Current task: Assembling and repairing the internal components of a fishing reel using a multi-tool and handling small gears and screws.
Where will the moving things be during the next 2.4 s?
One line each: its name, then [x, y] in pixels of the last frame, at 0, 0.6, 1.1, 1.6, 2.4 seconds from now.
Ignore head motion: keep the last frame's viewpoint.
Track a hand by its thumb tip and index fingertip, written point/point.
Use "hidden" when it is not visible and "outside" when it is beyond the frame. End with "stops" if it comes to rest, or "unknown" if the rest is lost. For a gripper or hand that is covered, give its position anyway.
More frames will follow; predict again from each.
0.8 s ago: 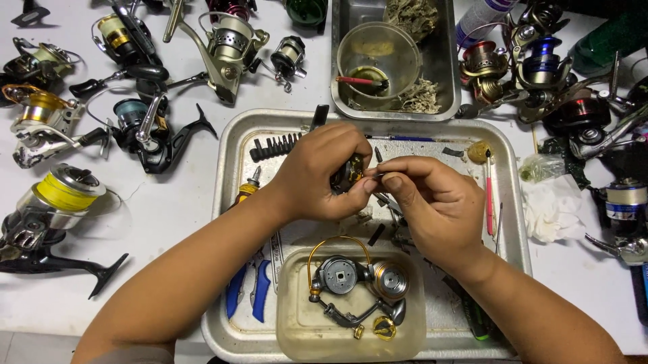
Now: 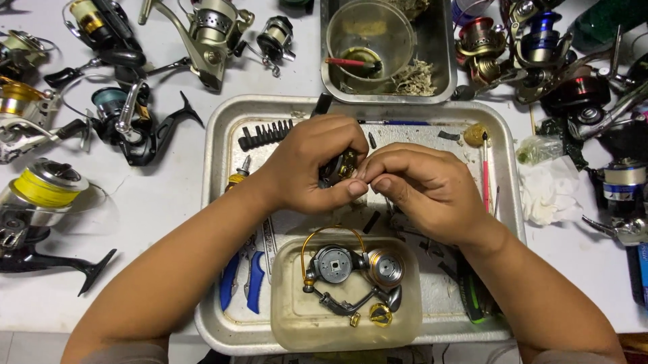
black and gold fishing reel body: [340, 166] [309, 140] [322, 145] [330, 147] [342, 160]
grey metal multi-tool: [399, 219] [405, 216] [409, 215] [411, 212] [462, 228]
left hand: [370, 185]/[361, 162] [336, 145]/[330, 138] [352, 152]/[342, 141] [364, 150]/[350, 136] [361, 175]/[351, 147]
right hand: [373, 174]/[363, 178] [351, 202]/[338, 198] [412, 245]/[412, 200] [425, 238]/[417, 197] [463, 262]/[439, 195]

